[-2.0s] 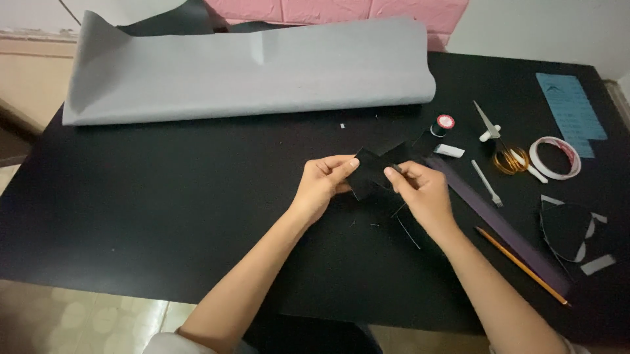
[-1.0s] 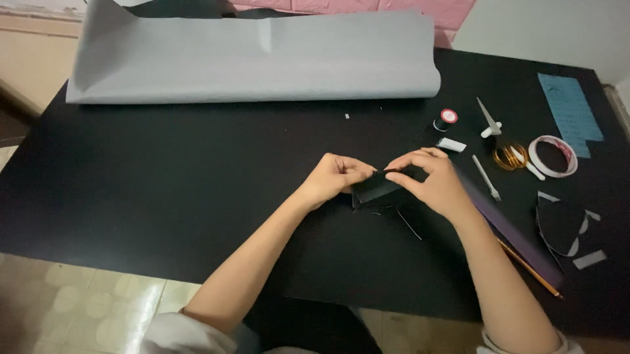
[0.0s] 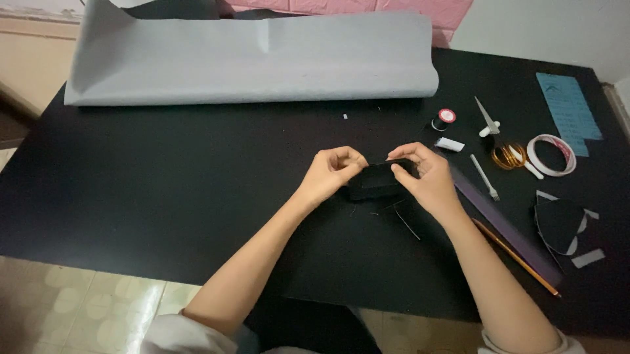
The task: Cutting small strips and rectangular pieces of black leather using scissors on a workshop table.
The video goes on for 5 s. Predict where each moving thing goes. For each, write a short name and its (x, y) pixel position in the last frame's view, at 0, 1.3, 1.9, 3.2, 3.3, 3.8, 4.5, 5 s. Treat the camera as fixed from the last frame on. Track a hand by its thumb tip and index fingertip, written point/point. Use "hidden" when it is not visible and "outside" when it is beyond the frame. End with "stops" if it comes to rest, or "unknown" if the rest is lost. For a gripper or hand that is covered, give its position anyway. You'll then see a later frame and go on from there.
black leather panel with gray edge: (376, 187) (379, 174) (386, 182) (380, 174) stops
black leather rectangle: (380, 174) (387, 155) (384, 165) (384, 149) (385, 149) (390, 154) (387, 152) (389, 148)
left hand: (365, 167)/(368, 165) (362, 157)/(365, 145) (369, 170)/(370, 157) (367, 158)/(366, 150) (365, 161)/(364, 154) (370, 167)/(368, 158) (371, 161)/(369, 155) (370, 161)/(369, 152)
right hand: (394, 168)/(391, 155) (402, 153)/(409, 152) (383, 165)/(388, 157) (369, 165)/(375, 158) (372, 166)/(377, 157) (378, 168)/(381, 156) (376, 169)/(379, 155) (380, 166)/(386, 153)

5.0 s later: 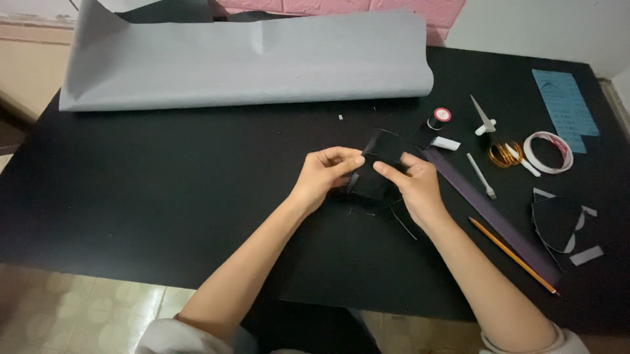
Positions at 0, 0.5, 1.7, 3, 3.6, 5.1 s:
orange-handled scissors: (494, 136) (494, 136) (494, 136) (494, 136) (494, 136) (365, 175)
black leather panel with gray edge: (373, 178) (374, 152) (343, 156) stops
black leather rectangle: (384, 148) (412, 148) (390, 171) (366, 165) (361, 155) (325, 121)
left hand: (365, 162)/(364, 153) (358, 159)/(360, 151) (378, 177)/(379, 160) (351, 153)/(353, 150) (363, 161)/(359, 163) (326, 132)/(324, 140)
right hand: (375, 166)/(381, 153) (406, 146)/(411, 142) (374, 165)/(385, 161) (386, 160)/(389, 158) (377, 164)/(371, 175) (359, 193)/(373, 195)

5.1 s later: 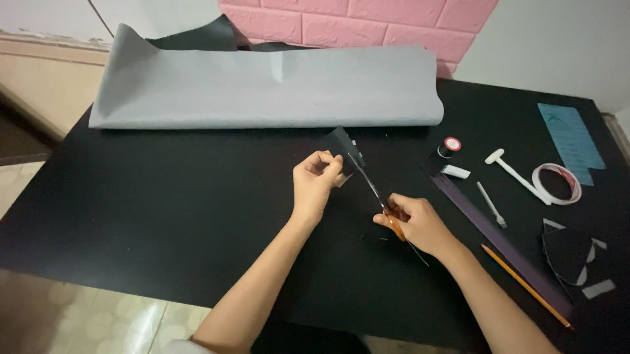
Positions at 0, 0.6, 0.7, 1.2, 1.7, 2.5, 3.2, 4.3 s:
black leather rectangle: (343, 148) (345, 147) (345, 148) (346, 148) (347, 147) (347, 146) (344, 145) (357, 154)
left hand: (343, 159)/(341, 166) (345, 160)/(346, 164) (345, 160)/(345, 164) (345, 161)/(346, 164) (346, 160)/(347, 163) (346, 159)/(346, 161) (345, 158)/(345, 160) (357, 166)/(356, 170)

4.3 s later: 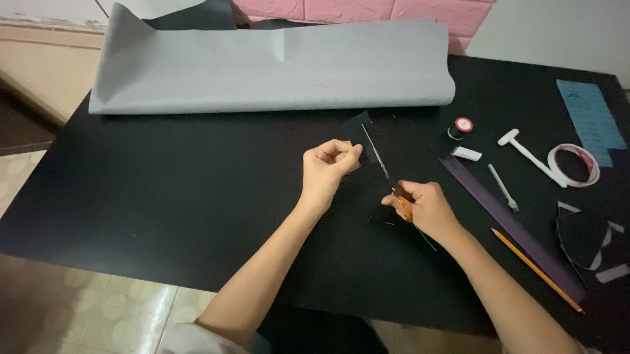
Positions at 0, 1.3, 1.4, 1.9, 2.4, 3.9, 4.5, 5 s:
black leather rectangle: (362, 136) (348, 130) (347, 128) (358, 133) (358, 133) (369, 146) (365, 145) (355, 134)
left hand: (362, 148)/(361, 152) (352, 139)/(354, 141) (351, 138)/(354, 140) (361, 142)/(362, 144) (361, 143)/(361, 143) (375, 154)/(376, 154) (368, 149)/(368, 150) (363, 144)/(363, 145)

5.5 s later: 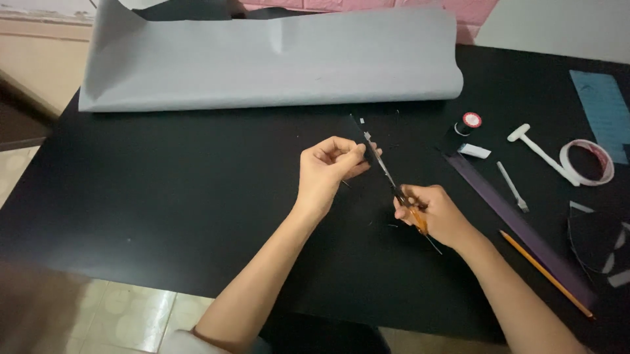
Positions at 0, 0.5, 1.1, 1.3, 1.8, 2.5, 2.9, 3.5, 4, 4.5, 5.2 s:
orange-handled scissors: (396, 189) (393, 188) (394, 189) (394, 189) (391, 187) (394, 185) (393, 190) (392, 187) (393, 188) (394, 185) (416, 170)
black leather rectangle: (363, 140) (360, 140) (359, 140) (359, 139) (354, 138) (356, 138) (354, 142) (363, 148) (369, 154) (373, 160) (366, 143)
left hand: (369, 146)/(367, 149) (369, 146)/(367, 148) (368, 146)/(366, 147) (370, 148)/(367, 147) (367, 147)/(366, 147) (368, 145)/(366, 145) (356, 138)/(356, 142) (364, 143)/(364, 144) (371, 146)/(369, 148) (375, 153)/(375, 151) (369, 151)/(368, 152)
right hand: (383, 210)/(402, 217) (381, 212)/(400, 217) (382, 214)/(400, 219) (381, 212)/(400, 217) (379, 210)/(397, 217) (386, 209)/(402, 219) (382, 212)/(399, 219) (381, 209)/(400, 217) (382, 209)/(400, 216) (382, 205)/(397, 215) (407, 186)/(408, 194)

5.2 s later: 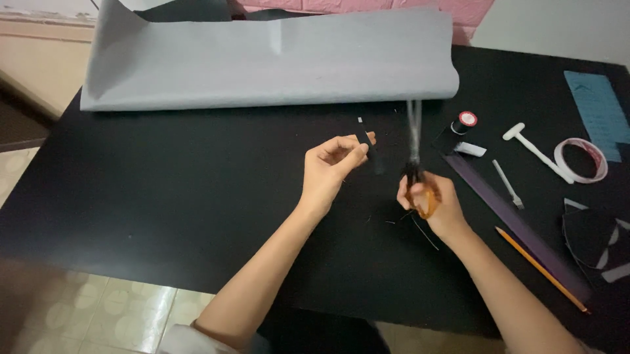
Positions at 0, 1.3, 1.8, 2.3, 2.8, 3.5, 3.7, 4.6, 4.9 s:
orange-handled scissors: (414, 167) (458, 149) (455, 150) (443, 149) (442, 145) (469, 133) (465, 133) (452, 157) (415, 169)
black leather rectangle: (365, 141) (405, 169) (403, 192) (315, 152) hidden hidden hidden hidden hidden
narrow black leather strip with gray back: (379, 165) (379, 165) (379, 165) (379, 165) (401, 151) (432, 131) (443, 150) (432, 153) (397, 119)
left hand: (368, 148)/(367, 149) (390, 177)/(391, 174) (399, 195)/(403, 187) (318, 152)/(316, 155) (365, 153)/(364, 146) (389, 137)/(391, 135) (396, 138)/(396, 133) (412, 165)/(412, 155) (381, 134)/(380, 130)
right hand: (405, 183)/(406, 192) (416, 166)/(424, 166) (415, 170)/(424, 170) (430, 165)/(443, 169) (439, 167)/(454, 163) (444, 148)/(444, 157) (433, 155)/(438, 157) (406, 174)/(421, 165) (400, 187)/(410, 192)

